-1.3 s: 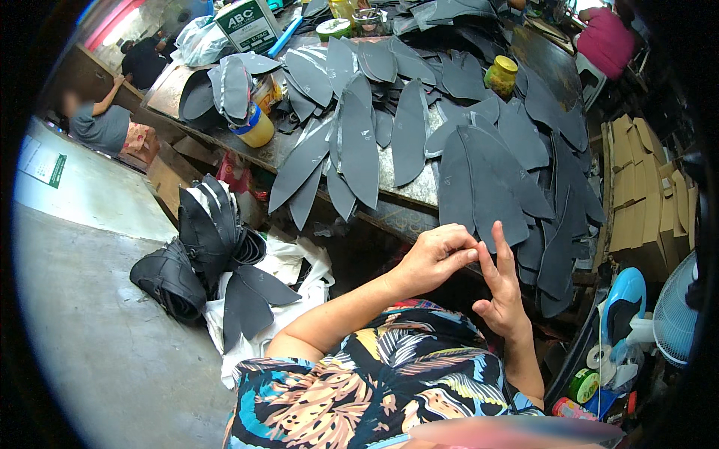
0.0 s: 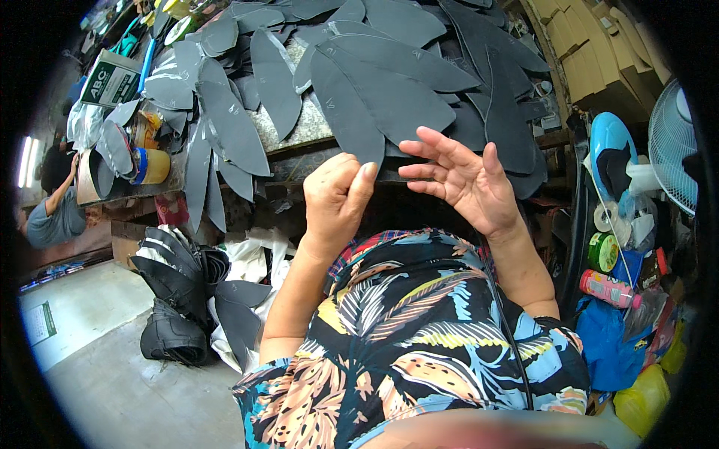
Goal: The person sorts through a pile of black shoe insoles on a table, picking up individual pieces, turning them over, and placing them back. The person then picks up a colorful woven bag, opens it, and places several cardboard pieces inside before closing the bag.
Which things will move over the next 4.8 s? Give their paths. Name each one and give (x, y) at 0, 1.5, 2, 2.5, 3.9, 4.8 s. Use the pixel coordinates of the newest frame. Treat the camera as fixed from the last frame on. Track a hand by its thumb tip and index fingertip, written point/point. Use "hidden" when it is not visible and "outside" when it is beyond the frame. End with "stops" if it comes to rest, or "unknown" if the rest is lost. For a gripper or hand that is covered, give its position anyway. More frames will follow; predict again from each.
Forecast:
fan of black leaf-shaped shoe pieces: (376, 99) (378, 101) (339, 117) (365, 123) (388, 117) (386, 120)
black shoe piece with red underside: (508, 118) (508, 118) (508, 109) (511, 103) (492, 51) (492, 51)
left hand: (371, 171)/(361, 180) (351, 136)/(313, 95) (267, 138)/(244, 84) (306, 143)/(296, 104) (339, 122)/(324, 101) (339, 122)/(324, 101)
right hand: (498, 138)/(415, 133) (490, 178)/(505, 134) (490, 167)/(505, 130) (516, 155)/(518, 129) (511, 120)/(510, 94) (506, 135)/(508, 98)

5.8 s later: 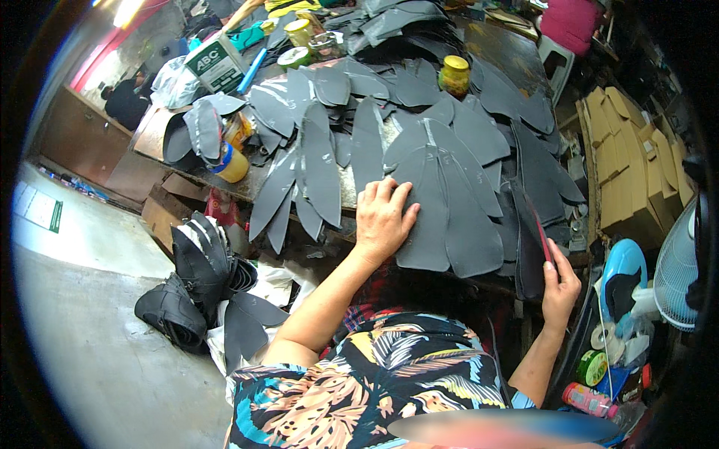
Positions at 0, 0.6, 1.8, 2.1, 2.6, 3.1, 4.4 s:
fan of black leaf-shaped shoe pieces: (449, 204) (451, 208) (433, 203) stops
black pointed shoe piece: (532, 230) (514, 198) (512, 206) stops
left hand: (415, 208)/(407, 184) (419, 208)/(412, 185) (458, 278)/(460, 270) (450, 281)/(448, 278) (437, 270)/(422, 271) (456, 281)/(459, 268) (438, 288)/(431, 288)
right hand: (549, 264)/(552, 241) (505, 244)/(516, 217) (473, 336)/(457, 258) (467, 345)/(445, 267) (480, 337)/(470, 250) (465, 340)/(450, 264) (458, 345)/(444, 269)

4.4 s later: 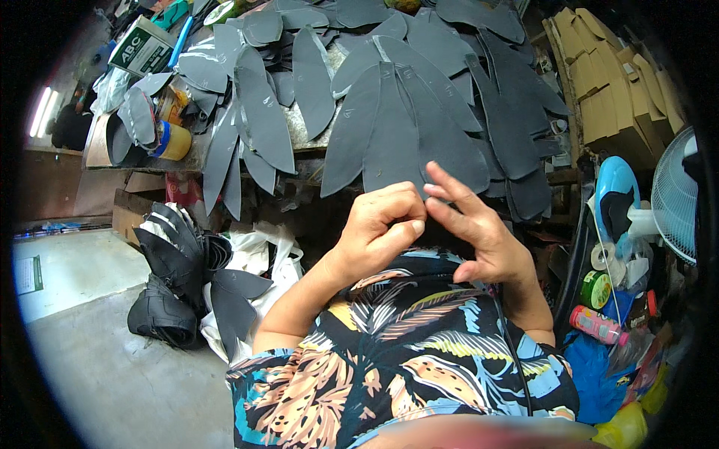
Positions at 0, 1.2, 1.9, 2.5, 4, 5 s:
left hand: (420, 224)/(411, 224) (411, 217)/(407, 208) (377, 154)/(373, 147) (333, 232)/(323, 228) (385, 176)/(374, 133) (390, 135)/(383, 103)
right hand: (455, 290)/(422, 200) (494, 170)/(494, 143) (426, 191)/(418, 170) (456, 170)/(444, 144) (490, 179)/(490, 152) (483, 170)/(486, 142)

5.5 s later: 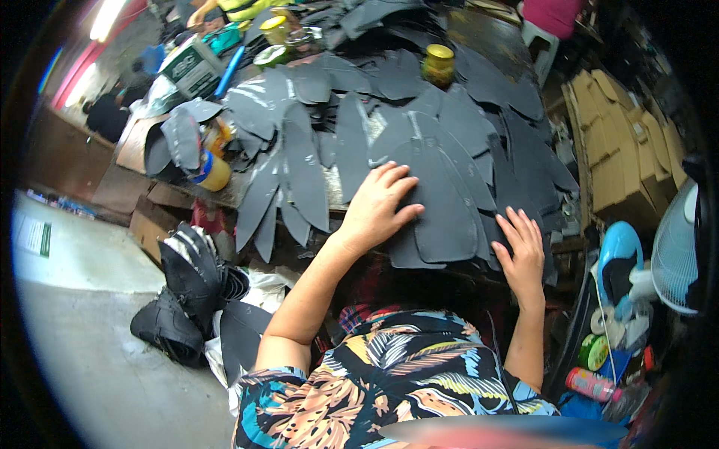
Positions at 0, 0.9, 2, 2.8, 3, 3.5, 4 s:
colorful woven mesh bag: (203, 30) (277, 30) (289, 34) (363, 47) (379, 75) (413, 184) (423, 205)
left hand: (419, 207)/(414, 176) (292, 48)/(254, 41) (261, 18)/(262, 16) outside (335, 10)/(334, 7) (410, 232)/(416, 214) (444, 223)/(445, 180)
right hand: (497, 244)/(501, 217) (418, 192)/(410, 155) unknown

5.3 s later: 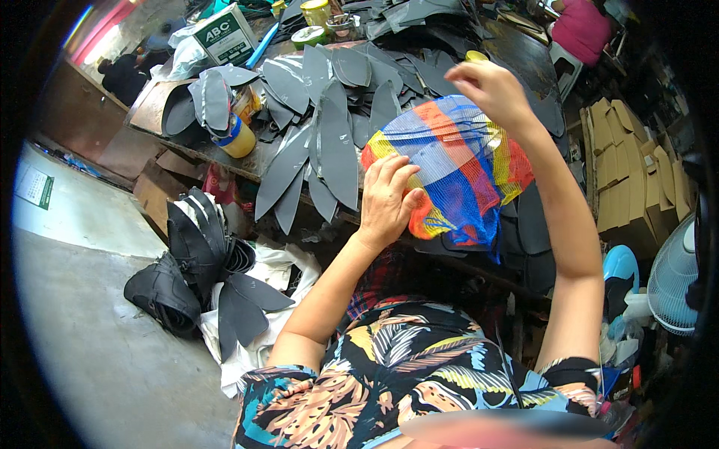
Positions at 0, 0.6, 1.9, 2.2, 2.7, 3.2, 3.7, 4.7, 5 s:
colorful woven mesh bag: (452, 166) (439, 166) (420, 146) (417, 145) (430, 139) (437, 148) (447, 146) (450, 144) (449, 152)
left hand: (425, 190)/(414, 165) (409, 186)/(410, 180) (423, 197)/(418, 191) (422, 194)/(417, 188) (411, 186)/(407, 185) (420, 188)/(418, 172) (435, 178)/(428, 148) (397, 169)/(406, 103) (414, 158)/(402, 105)
right hand: (462, 81)/(456, 76) (429, 92)/(434, 83) (362, 8)/(358, 6) (350, 9)/(352, 1) (411, 66)/(395, 42) (501, 108)/(492, 97) (525, 150)/(519, 140) (447, 176)/(461, 167) (467, 161)/(468, 162)

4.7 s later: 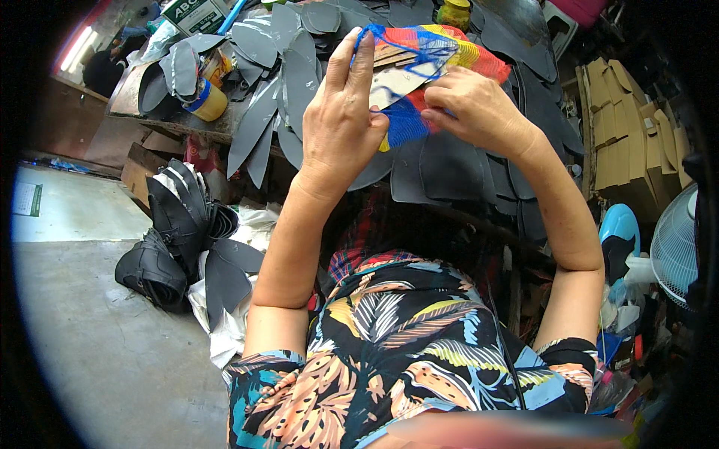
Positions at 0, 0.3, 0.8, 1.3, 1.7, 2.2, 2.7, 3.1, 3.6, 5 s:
colorful woven mesh bag: (421, 76) (423, 87) (418, 81) (417, 67) (421, 61) (409, 61) (408, 62) (417, 71) (423, 65) (405, 54)
stack of cardboard pattern pieces: (395, 74) (394, 75) (412, 75) (406, 60) (404, 61) (411, 59) (411, 61) (421, 71) (419, 56) (393, 47)
left hand: (364, 106)/(364, 33) (380, 92)/(360, 36) (389, 99)/(377, 56) (351, 61)/(353, 42) (368, 64)/(370, 33) (364, 53)/(358, 34) (366, 62)/(359, 46) (384, 77)/(363, 56) (390, 71)/(368, 51) (354, 52)/(349, 35)
right hand: (423, 113)/(438, 103) (446, 98)/(448, 101) (454, 96)/(443, 75) (449, 103)/(439, 79) (429, 83)/(420, 61) (442, 96)/(441, 86) (444, 86)/(438, 73) (461, 75)/(456, 64) (445, 55)/(448, 47) (416, 57)/(407, 37)

